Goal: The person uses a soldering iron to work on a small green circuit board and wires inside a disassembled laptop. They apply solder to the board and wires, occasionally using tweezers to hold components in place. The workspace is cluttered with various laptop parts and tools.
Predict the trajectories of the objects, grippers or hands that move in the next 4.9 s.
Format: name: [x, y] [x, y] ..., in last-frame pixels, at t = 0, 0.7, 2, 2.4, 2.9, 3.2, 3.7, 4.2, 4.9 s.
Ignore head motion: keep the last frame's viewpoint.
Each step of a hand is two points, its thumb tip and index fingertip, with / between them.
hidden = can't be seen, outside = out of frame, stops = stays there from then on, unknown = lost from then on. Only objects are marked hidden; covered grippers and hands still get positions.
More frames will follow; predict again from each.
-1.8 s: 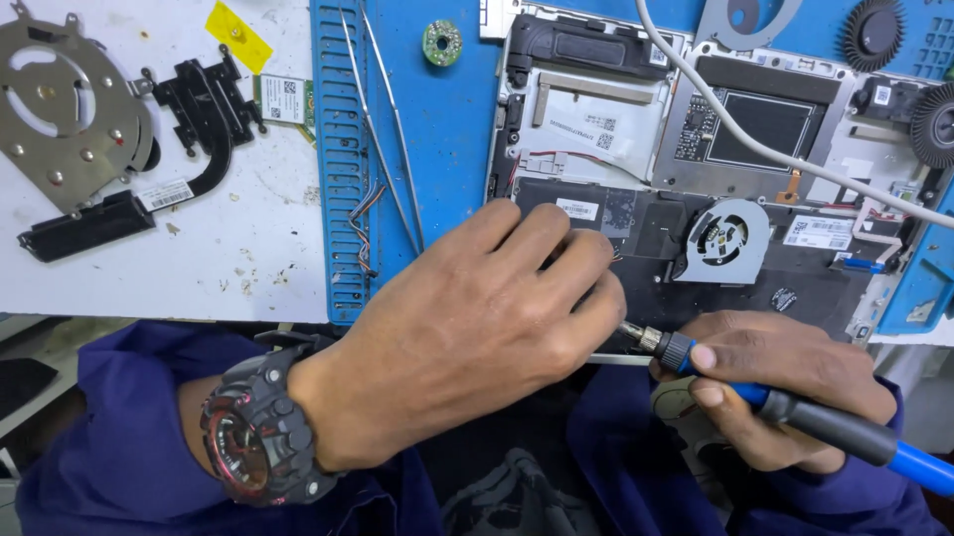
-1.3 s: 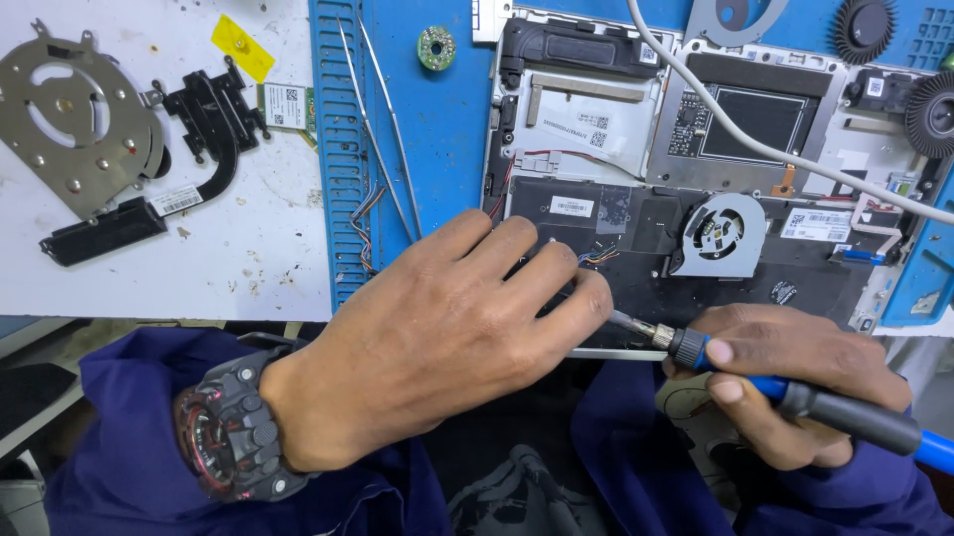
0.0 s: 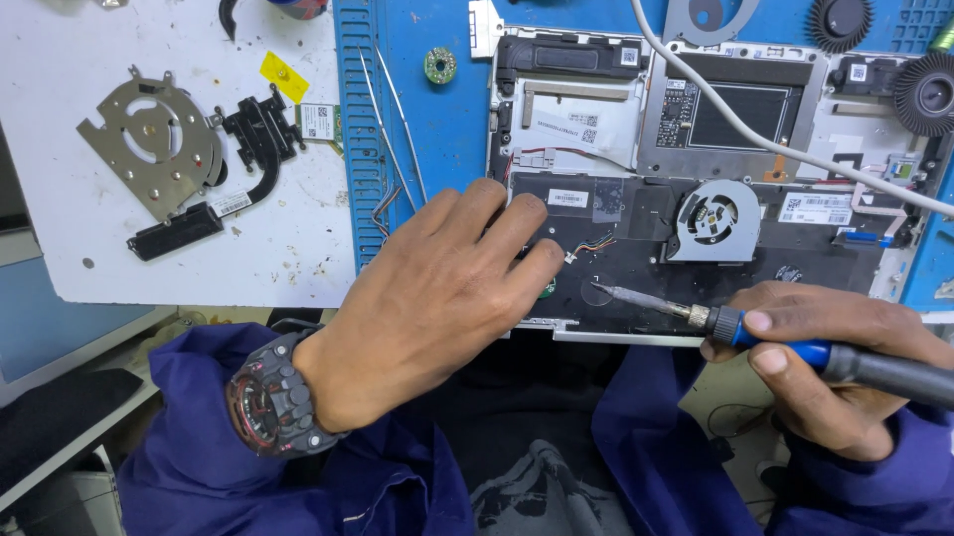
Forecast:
blue soldering iron: [797, 353] [781, 353] [731, 368] [714, 361] [712, 362] [709, 363] [710, 358] [714, 359] [729, 367]
small round green circuit board: [544, 284] [533, 262] [512, 255] [512, 255] [518, 257] [518, 257] [521, 257] stops
left hand: [491, 233]/[511, 269] [513, 270]/[518, 262] [488, 266]/[493, 273] [488, 266]/[496, 265] [501, 264]/[504, 254] [495, 268]/[507, 247] stops
right hand: [756, 346]/[751, 323] [725, 341]/[733, 312] [679, 356]/[696, 325] [662, 354]/[670, 305] [663, 352]/[675, 307] [661, 358]/[658, 299] [665, 354]/[668, 306] [664, 352]/[676, 309] [674, 354]/[674, 306]

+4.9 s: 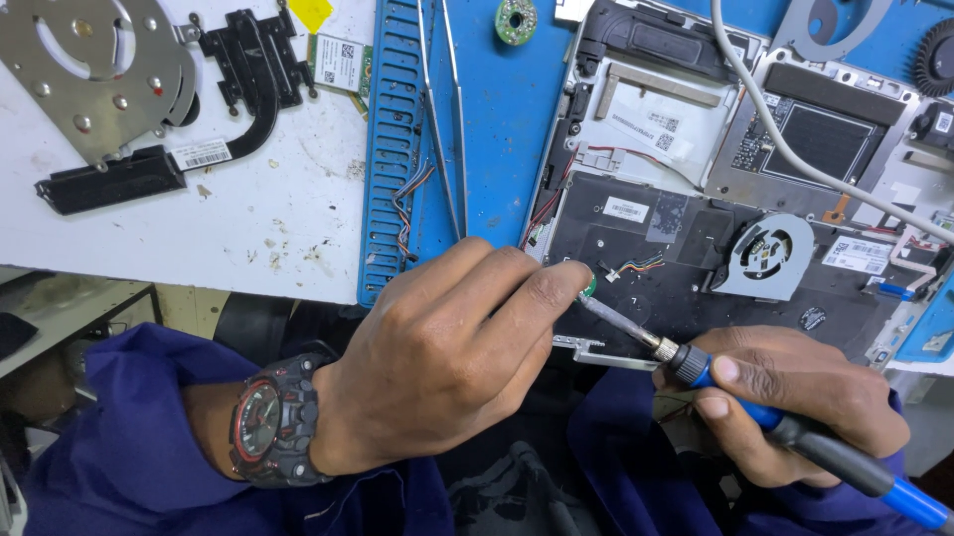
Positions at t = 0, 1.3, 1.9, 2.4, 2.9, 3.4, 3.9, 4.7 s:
blue soldering iron: [769, 420] [761, 420] [760, 422] [814, 430] [834, 373] [917, 459] [924, 439] [901, 416]
small round green circuit board: [584, 283] [586, 285] [585, 289] [583, 302] stops
left hand: [547, 296]/[577, 273] [552, 296]/[577, 274] [551, 295]/[575, 278] [536, 282]/[546, 279] [408, 359]/[413, 365] [462, 396]/[470, 409] [537, 311]/[604, 326] [604, 346]/[572, 320]
right hand: [703, 393]/[716, 346] [698, 399]/[718, 356] [698, 406]/[720, 354] [741, 403]/[750, 370] [793, 342]/[734, 364] [855, 429]/[868, 393] [853, 410]/[875, 393] [814, 395]/[830, 382]

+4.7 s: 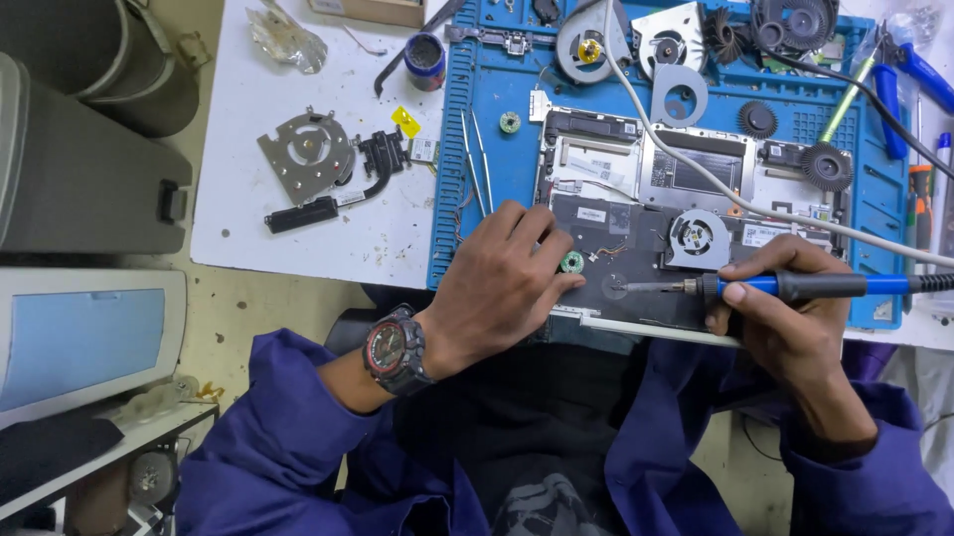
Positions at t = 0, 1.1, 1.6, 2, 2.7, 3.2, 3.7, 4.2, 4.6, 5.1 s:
blue soldering iron: [775, 286] [743, 299] [734, 295] [719, 299] [712, 299] stops
left hand: [583, 283]/[554, 253] [547, 253]/[570, 224] [559, 246]/[570, 217] [560, 228]/[566, 218] [551, 219]/[561, 221] [552, 218]/[560, 221] [552, 219]/[559, 220] [551, 230]/[561, 219] stops
right hand: [721, 287]/[731, 280] [703, 311]/[713, 286] [689, 296]/[702, 280] [672, 302]/[685, 282] [668, 303]/[677, 276] [666, 301]/[674, 273] stops

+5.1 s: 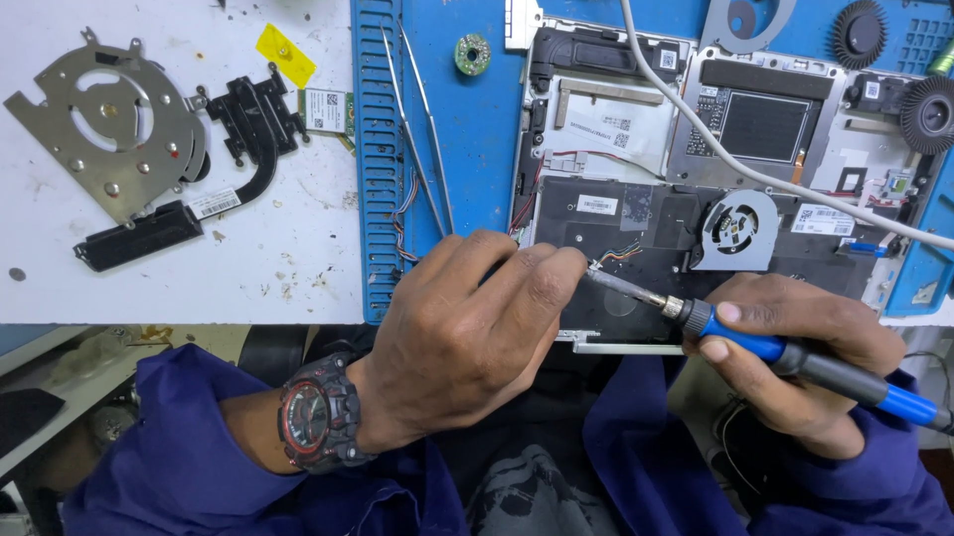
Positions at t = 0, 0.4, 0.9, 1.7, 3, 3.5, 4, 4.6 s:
blue soldering iron: [771, 350] [812, 347] [836, 338] [830, 332] [855, 345] [837, 332] [807, 315] [800, 301]
metal tweezers: [422, 136] [422, 136] [422, 136] [422, 136] [482, 260] hidden hidden outside
left hand: [551, 270]/[571, 262] [551, 271]/[570, 264] [562, 277]/[574, 268] [578, 316]/[580, 279] [448, 217]/[475, 221] unknown
right hand: [707, 340]/[728, 312] [749, 329]/[774, 311] [768, 330]/[792, 305] [764, 321]/[788, 303] [785, 328]/[805, 314] [773, 321]/[790, 300] [755, 309]/[768, 286] [741, 298]/[750, 272]

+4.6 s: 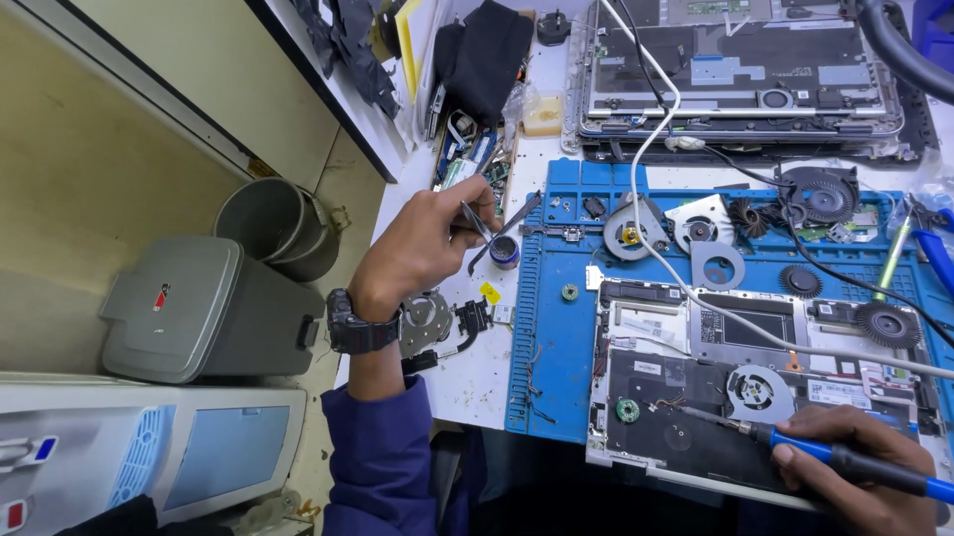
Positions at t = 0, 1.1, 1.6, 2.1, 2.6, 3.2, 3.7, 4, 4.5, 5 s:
blue soldering iron: [826, 453] [822, 454] [822, 454] [821, 457] [818, 459] [781, 470] [777, 467] stops
metal tweezers: [477, 222] [484, 219] [483, 221] [485, 261] [587, 440] [589, 424] stops
left hand: [471, 235]/[491, 224] [481, 234]/[499, 229] [478, 235]/[498, 228] [509, 275]/[524, 262] [613, 427]/[626, 414] [613, 410]/[615, 379] stops
right hand: [777, 449]/[779, 429] [778, 455]/[777, 426] [777, 454]/[779, 427] [778, 453]/[783, 433] [769, 450]/[773, 434] [736, 468]/[737, 433] [733, 467]/[731, 434] stops

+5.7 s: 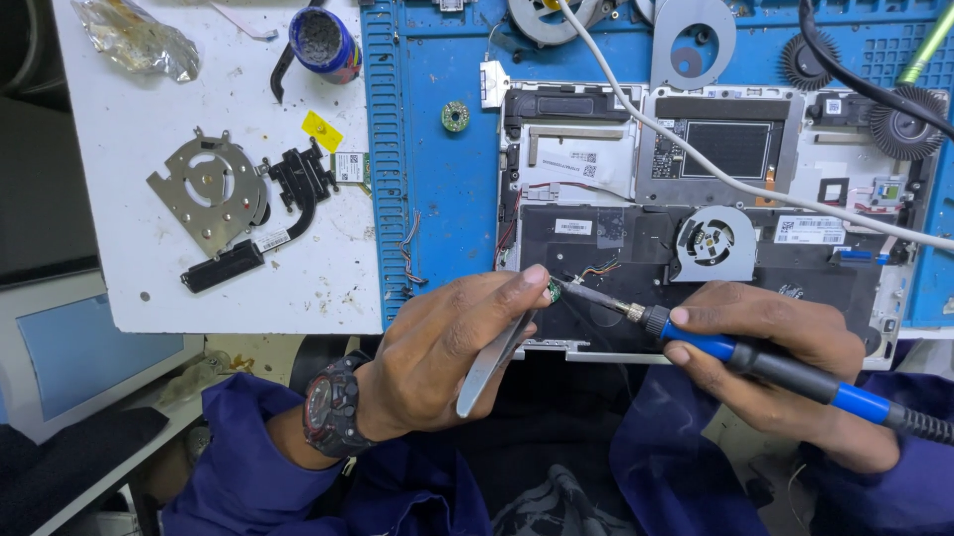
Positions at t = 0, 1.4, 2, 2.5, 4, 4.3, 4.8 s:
blue soldering iron: [730, 350] [739, 351] [740, 351] [743, 351] [764, 340] [765, 339] [754, 325]
metal tweezers: [493, 357] [501, 367] [499, 367] [494, 369] [456, 244] [393, 268] outside
left hand: [523, 314]/[526, 280] [524, 330]/[534, 292] [530, 321]/[534, 293] [527, 321]/[530, 292] [462, 236]/[473, 225] [415, 220]/[407, 209] [12, 221]/[41, 178]
right hand: [673, 349]/[679, 312] [679, 349]/[687, 310] [681, 348]/[688, 310] [682, 345]/[691, 311] [708, 337]/[719, 303] [709, 337]/[717, 303] [703, 322]/[707, 286]

